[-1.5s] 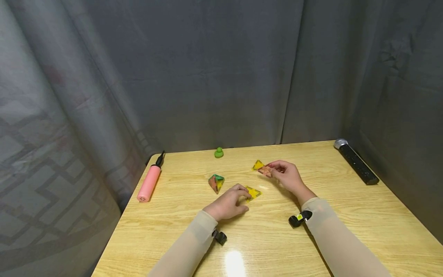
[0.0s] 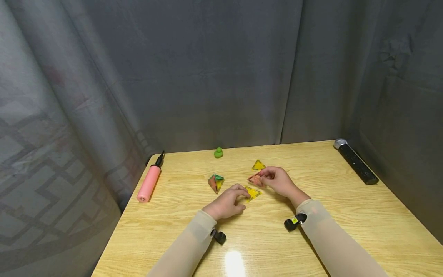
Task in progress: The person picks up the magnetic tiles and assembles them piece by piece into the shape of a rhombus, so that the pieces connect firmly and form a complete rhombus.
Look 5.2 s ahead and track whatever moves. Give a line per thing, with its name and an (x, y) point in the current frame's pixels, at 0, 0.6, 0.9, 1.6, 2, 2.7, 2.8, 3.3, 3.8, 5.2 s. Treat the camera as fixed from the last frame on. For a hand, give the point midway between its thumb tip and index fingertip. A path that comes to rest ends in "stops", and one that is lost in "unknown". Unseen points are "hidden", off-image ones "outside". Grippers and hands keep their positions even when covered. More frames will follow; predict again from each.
right hand: (263, 179) (260, 181) (259, 183) (258, 186) (258, 186) (260, 184) (261, 182) (267, 172) (264, 166) (266, 168)

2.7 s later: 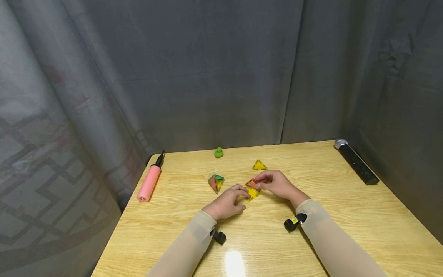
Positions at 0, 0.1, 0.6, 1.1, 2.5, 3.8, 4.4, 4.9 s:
yellow triangular magnetic tile: (259, 165) (259, 165) (259, 165) (259, 165) (264, 167) (274, 180) (277, 177) (277, 175)
right hand: (260, 184) (261, 182) (267, 172) (264, 166) (266, 168) (279, 180) (281, 176) (283, 174)

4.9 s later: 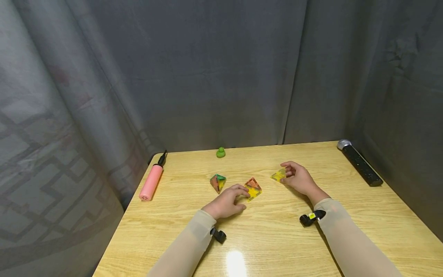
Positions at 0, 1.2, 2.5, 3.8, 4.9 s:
yellow triangular magnetic tile: (279, 175) (277, 176) (274, 167) (264, 177) (257, 186)
right hand: (285, 174) (285, 176) (283, 170) (272, 177) (265, 185)

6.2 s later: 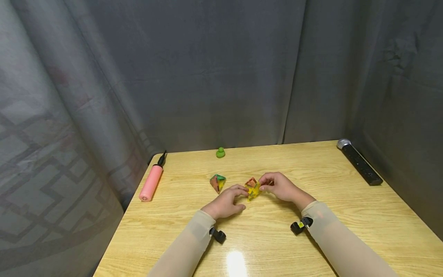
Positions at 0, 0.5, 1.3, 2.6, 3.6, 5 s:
yellow triangular magnetic tile: (252, 193) (252, 193) (252, 193) (251, 193) (251, 193) (260, 187)
red triangular magnetic tile: (252, 182) (252, 182) (252, 182) (251, 185) (252, 185) (261, 179)
left hand: (251, 202) (251, 203) (251, 203) (250, 203) (251, 199) (223, 179)

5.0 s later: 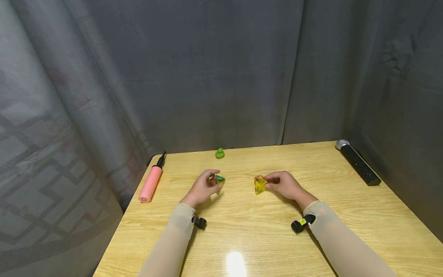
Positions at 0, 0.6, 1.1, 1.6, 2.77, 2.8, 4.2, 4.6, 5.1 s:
yellow triangular magnetic tile: (259, 187) (258, 187) (259, 187) (258, 188) (252, 194) stops
red triangular magnetic tile: (260, 179) (260, 179) (261, 179) (260, 180) (253, 186) stops
yellow triangular magnetic tile: (260, 185) (260, 186) (260, 186) (260, 186) (253, 193) stops
green, red and yellow magnetic tile assembly: (217, 183) (217, 183) (218, 183) (220, 186) (233, 192) (233, 193) (239, 193) stops
left hand: (222, 180) (220, 183) (221, 184) (225, 189) (236, 194) (236, 194) (240, 195) stops
right hand: (268, 184) (268, 184) (268, 184) (267, 185) (260, 192) stops

